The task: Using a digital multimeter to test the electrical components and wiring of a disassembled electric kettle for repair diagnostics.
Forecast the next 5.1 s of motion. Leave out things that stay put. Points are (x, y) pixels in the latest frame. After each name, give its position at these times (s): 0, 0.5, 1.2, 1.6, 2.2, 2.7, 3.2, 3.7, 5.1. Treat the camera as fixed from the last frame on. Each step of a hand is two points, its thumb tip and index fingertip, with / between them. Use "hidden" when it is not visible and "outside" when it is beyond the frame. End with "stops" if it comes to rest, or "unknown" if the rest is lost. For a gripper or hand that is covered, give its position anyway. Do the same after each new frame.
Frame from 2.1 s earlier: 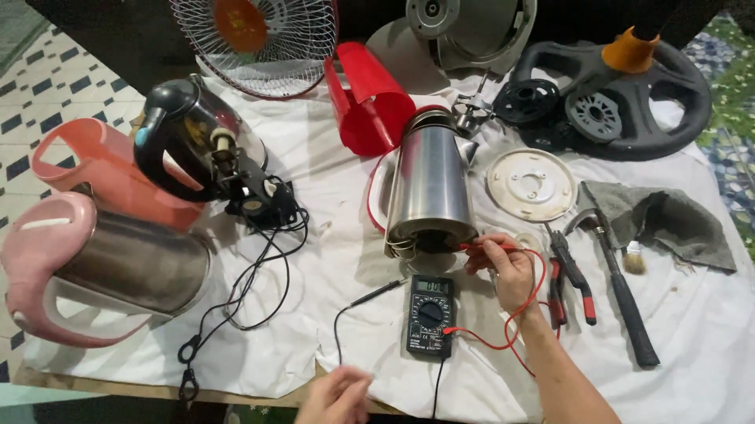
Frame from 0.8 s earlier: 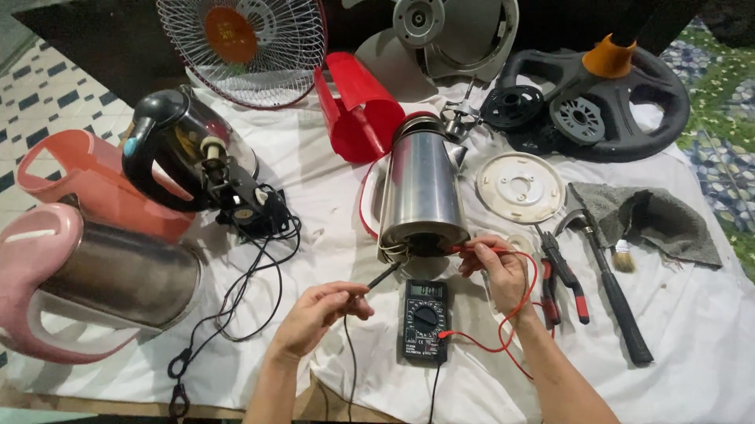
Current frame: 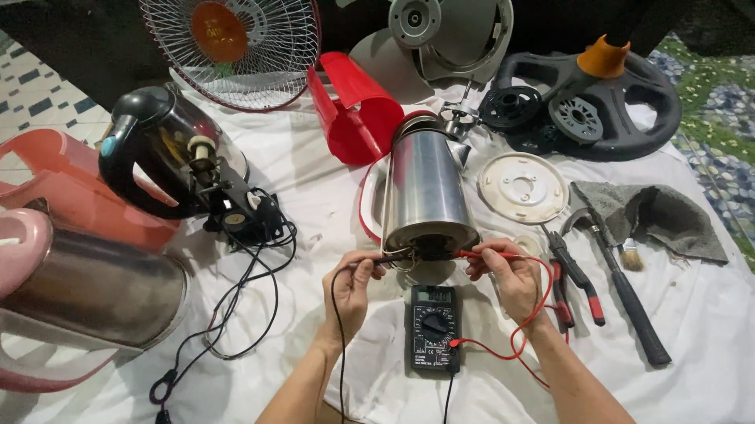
black multimeter probe: (385, 259) (386, 263) (387, 267) (397, 274) (407, 276) (405, 274) (402, 273) (402, 272) (392, 257)
red multimeter probe: (483, 254) (478, 255) (477, 256) (479, 256) (482, 256) (484, 259) (482, 267) (483, 270) (483, 248)
left hand: (369, 257)/(381, 256) (373, 266)/(384, 264) (376, 271)/(386, 267) (401, 290)/(405, 281) (409, 298)/(410, 289) (406, 296)/(407, 285) (400, 293)/(404, 281) (396, 290)/(401, 282) (390, 249)/(403, 250)
right hand: (485, 249)/(474, 248) (480, 252)/(472, 249) (480, 253)/(471, 251) (481, 253)/(472, 250) (485, 255)/(475, 253) (487, 255)/(478, 257) (476, 262)/(470, 266) (477, 264)/(469, 268) (475, 237)/(465, 245)

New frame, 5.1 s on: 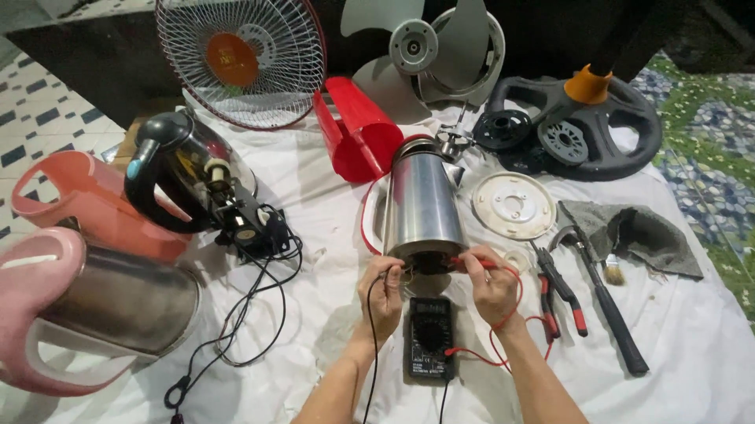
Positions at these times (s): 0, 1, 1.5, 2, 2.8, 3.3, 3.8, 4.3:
red multimeter probe: (475, 264) (470, 267) (464, 265) (444, 279) (470, 274) (469, 271) (479, 271) (486, 272)
left hand: (391, 265)/(403, 266) (386, 274)/(396, 272) (385, 275)/(395, 271) (385, 272)/(394, 267) (381, 271)/(392, 269) (384, 272)/(395, 271) (372, 269)/(386, 271) (374, 267)/(386, 282)
right hand: (469, 254)/(459, 261) (469, 264)/(457, 266) (465, 267)/(454, 260) (435, 281)/(429, 272) (476, 269)/(464, 268) (467, 266)/(459, 266) (482, 262)/(469, 269) (488, 255)/(478, 271)

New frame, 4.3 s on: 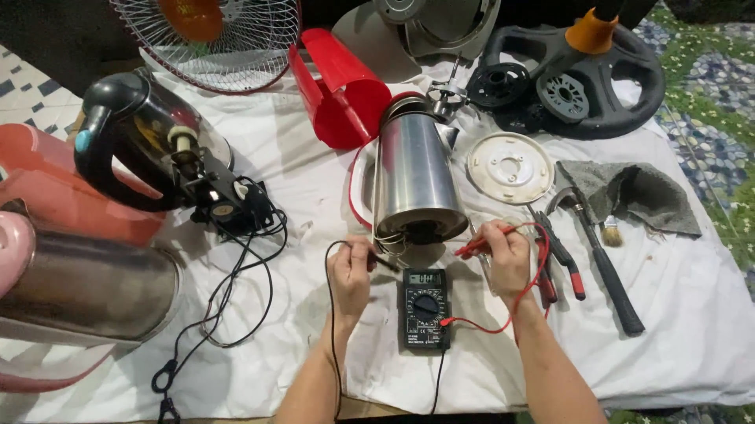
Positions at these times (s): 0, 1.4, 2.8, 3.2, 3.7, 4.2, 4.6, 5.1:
black multimeter probe: (377, 259) (376, 235) (392, 243) (391, 243) (379, 243) (381, 243) (384, 244) (378, 251)
red multimeter probe: (481, 241) (473, 225) (464, 238) (465, 237) (467, 238) (468, 240) (473, 239) (469, 243)
left hand: (362, 241)/(375, 257) (358, 220)/(380, 233) (384, 245)/(398, 239) (383, 243)/(397, 237) (361, 238)/(379, 241) (367, 239)/(382, 243) (372, 242)/(385, 246) (361, 249)/(377, 252)
right hand: (484, 223)/(473, 240) (472, 216)/(464, 221) (457, 233)/(449, 231) (458, 230)/(449, 230) (463, 231)/(455, 233) (464, 232)/(455, 237) stops

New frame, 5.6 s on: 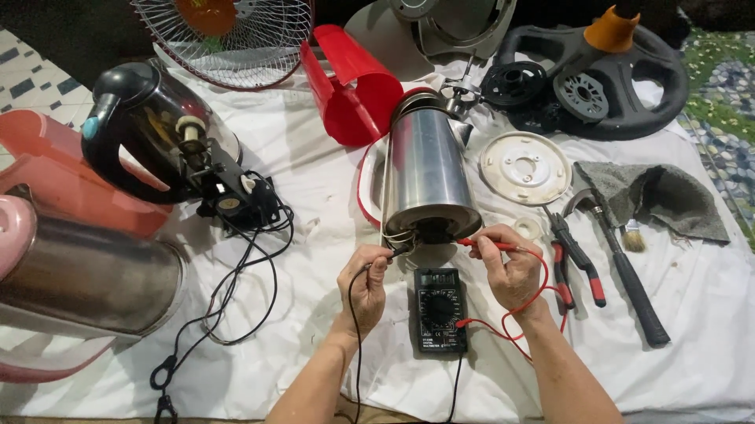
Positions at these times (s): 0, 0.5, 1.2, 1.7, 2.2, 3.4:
black multimeter probe: (390, 254) (409, 258) (421, 271) (418, 267) (411, 269) (395, 268)
red multimeter probe: (485, 245) (483, 257) (470, 267) (471, 270) (468, 273) (476, 268)
left hand: (381, 253)/(394, 253) (419, 279)/(420, 267) (445, 293)/(443, 282) (441, 288)/(435, 281) (424, 282)/(422, 276) (409, 258)/(406, 255)
right hand: (482, 234)/(472, 242) (480, 251)/(470, 251) (473, 271)/(460, 263) (466, 264)/(461, 258) (465, 269)/(456, 263) (465, 261)/(457, 256)

